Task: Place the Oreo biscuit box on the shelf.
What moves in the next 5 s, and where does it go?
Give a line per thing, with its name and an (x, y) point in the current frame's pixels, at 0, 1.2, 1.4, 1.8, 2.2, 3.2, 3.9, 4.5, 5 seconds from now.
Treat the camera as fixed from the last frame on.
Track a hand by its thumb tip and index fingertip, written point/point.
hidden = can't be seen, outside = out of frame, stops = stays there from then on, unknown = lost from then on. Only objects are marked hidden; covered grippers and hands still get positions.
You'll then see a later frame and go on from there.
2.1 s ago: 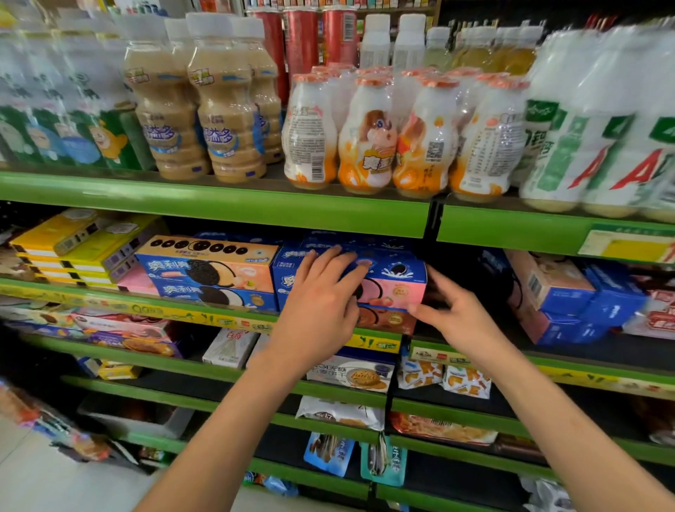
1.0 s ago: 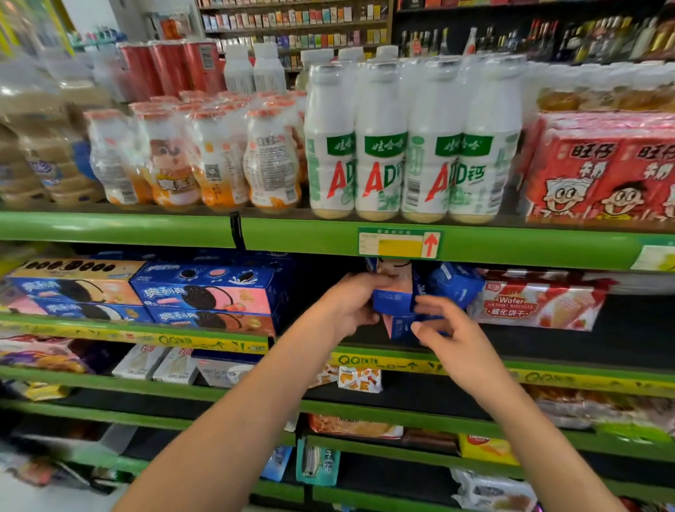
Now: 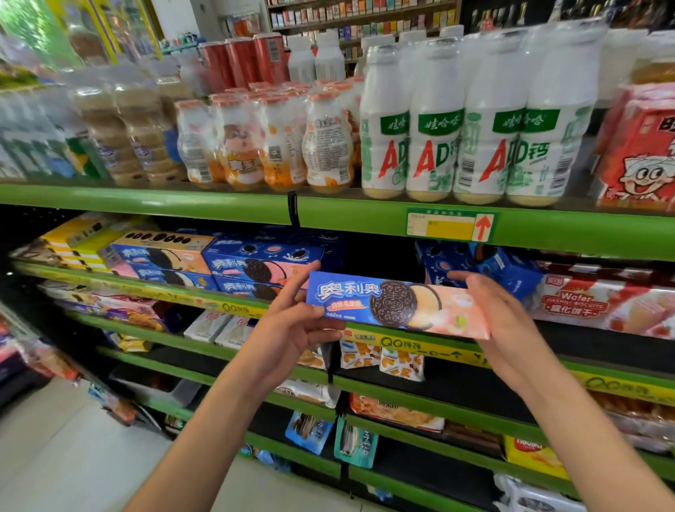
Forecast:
peach Oreo box with blue side panel: (398, 305) (329, 306) (324, 306) (319, 306) (305, 302) (174, 321) (154, 334) (156, 341) (152, 341)
left hand: (327, 315)/(324, 266) (262, 332)/(254, 291) (258, 330)/(248, 291) (252, 332)/(242, 292) (237, 330)/(228, 285) (97, 326)/(107, 312) (39, 328)/(94, 330) (68, 349)/(93, 331) (70, 350)/(73, 322)
right hand: (466, 279)/(445, 274) (389, 332)/(389, 281) (382, 332)/(383, 281) (379, 330)/(376, 278) (364, 332)/(361, 281) (188, 315)/(212, 287) (192, 295)/(191, 323) (189, 302)/(189, 322) (189, 339)/(193, 322)

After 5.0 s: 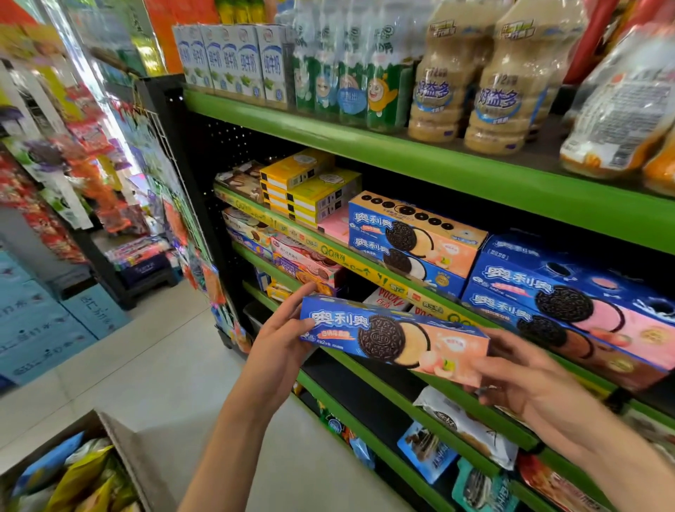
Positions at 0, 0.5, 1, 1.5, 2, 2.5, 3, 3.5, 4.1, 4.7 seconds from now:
peach Oreo box with blue side panel: (393, 340) (394, 337) (393, 325) (439, 284) (468, 295) (421, 337) (364, 355) (373, 356) (391, 325) (405, 298)
peach Oreo box with orange side panel: (416, 232) (416, 232) (416, 232) (416, 232) (418, 233) (319, 252) (257, 287) (268, 289) (259, 313) (269, 309)
left hand: (314, 321)/(316, 286) (306, 304)/(317, 290) (307, 292)/(316, 277) (336, 257)/(342, 232) (371, 229)/(383, 187) (265, 244)/(262, 217) (197, 283)/(183, 266) (209, 283)/(194, 266) (240, 336)/(241, 292) (235, 319)/(232, 305)
right hand: (471, 370)/(458, 340) (471, 368)/(457, 338) (469, 366)/(465, 320) (511, 352)/(521, 292) (534, 364)/(552, 304) (492, 396)/(496, 333) (442, 401)/(430, 334) (451, 401)/(440, 336) (465, 379)/(468, 310) (481, 328)/(481, 284)

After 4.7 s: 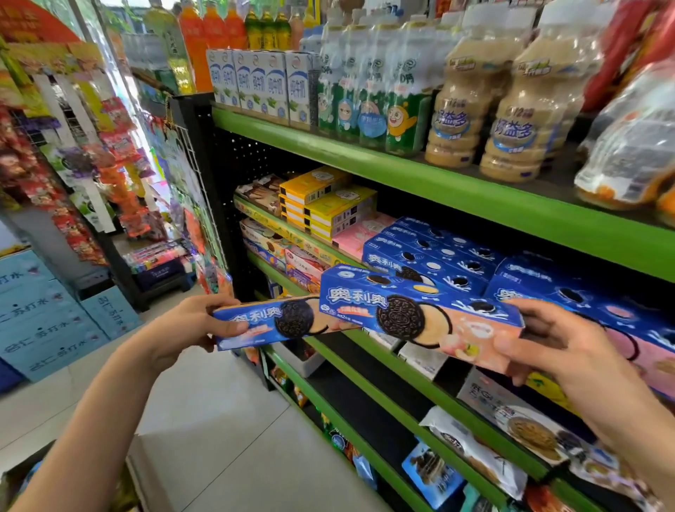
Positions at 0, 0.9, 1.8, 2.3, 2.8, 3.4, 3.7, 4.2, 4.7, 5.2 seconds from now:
peach Oreo box with blue side panel: (419, 317) (402, 227) (438, 215) stops
peach Oreo box with orange side panel: (285, 320) (303, 323) (414, 246) (428, 248) (429, 248) (422, 244) stops
left hand: (252, 328)/(249, 314) (256, 341)/(258, 313) (367, 244)/(370, 212) (400, 242)/(385, 199) (403, 245)/(388, 204) (402, 237)/(415, 231) (584, 350)/(610, 352) outside outside outside
right hand: (494, 351)/(494, 307) (445, 237)/(466, 214) (477, 234)/(473, 235) (483, 238)/(479, 249) (476, 243)/(473, 262) (470, 278)/(469, 240) (638, 403)/(612, 364) outside outside outside

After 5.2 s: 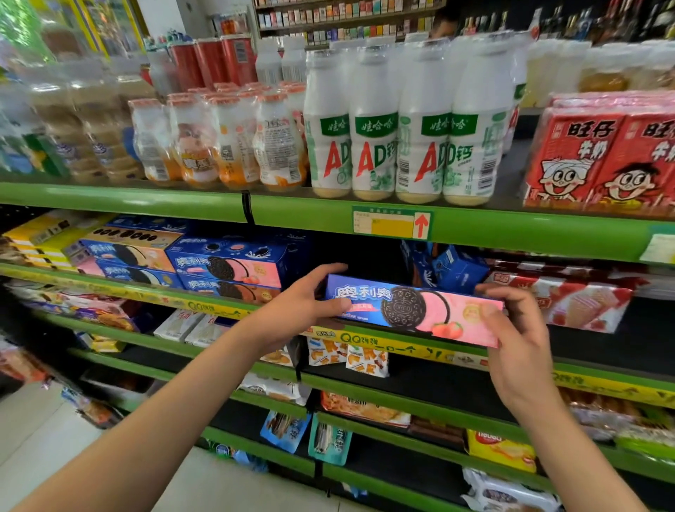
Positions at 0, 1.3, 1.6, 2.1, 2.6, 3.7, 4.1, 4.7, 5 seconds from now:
blue and pink strawberry Oreo box: (413, 310) (360, 324) (359, 324) (363, 323) (363, 319) (365, 267) (350, 253) (268, 236) (254, 234)
left hand: (351, 301)/(351, 269) (284, 318)/(290, 292) (287, 338)/(285, 292) (289, 349)/(286, 306) (288, 344)/(286, 296) (198, 260)/(199, 224) (204, 266)/(211, 234) (201, 266)/(206, 235) (204, 264)/(200, 236)
right hand: (478, 302)/(485, 292) (428, 317)/(424, 299) (426, 329)/(428, 293) (428, 355)/(433, 306) (427, 354)/(429, 301) (387, 295)/(408, 271) (357, 265)/(370, 255) (300, 261)/(301, 236) (298, 258)/(283, 231)

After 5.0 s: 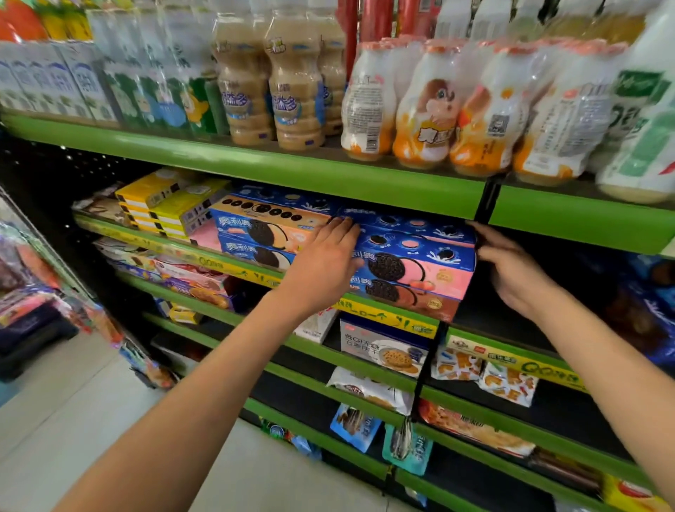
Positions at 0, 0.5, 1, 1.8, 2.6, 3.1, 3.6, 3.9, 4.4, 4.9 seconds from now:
blue and brown chocolate Oreo box: (643, 311) (643, 311) (643, 311) (643, 311) (642, 321) (597, 319) (557, 306) (590, 321) (624, 344) (674, 407)
blue and brown chocolate Oreo box: (656, 274) (656, 274) (656, 274) (656, 274) (664, 304) (601, 295) (590, 296) (627, 319) outside outside
left hand: (361, 257)/(354, 223) (321, 208)/(305, 207) (238, 194)/(235, 185) (352, 224)/(346, 223) (633, 348)/(653, 306) (586, 328)/(600, 285) (539, 313)/(577, 284) (583, 328)/(612, 297) (575, 341)/(602, 299) (637, 397)/(670, 372)
right hand: (468, 262)/(454, 227) (469, 225)/(462, 222) (456, 241)/(451, 223) (506, 276)/(503, 250) outside (657, 309)/(665, 290) (624, 335)/(664, 297) (665, 348)/outside outside outside

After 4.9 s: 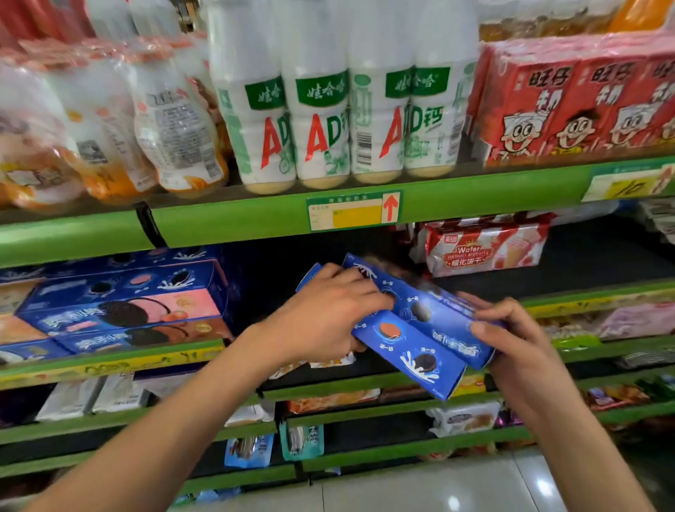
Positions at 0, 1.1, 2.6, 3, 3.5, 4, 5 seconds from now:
blue and brown chocolate Oreo box: (390, 338) (316, 441) (408, 384) (418, 382) (431, 392) (431, 384) (430, 387)
blue and brown chocolate Oreo box: (424, 309) (446, 389) (447, 431) (454, 426) (468, 439) (467, 432) (459, 440)
left hand: (371, 340)/(386, 309) (336, 451)/(324, 435) (436, 375)/(411, 345) (437, 376)/(423, 358) (463, 398)/(437, 376) (455, 382)/(453, 354) (445, 369)/(445, 355)
right hand: (473, 328)/(483, 330) (462, 481)/(417, 409) (454, 474)/(412, 442) (466, 469)/(420, 437) (475, 474)/(434, 442) (472, 507)/(445, 463) outside/(426, 465)

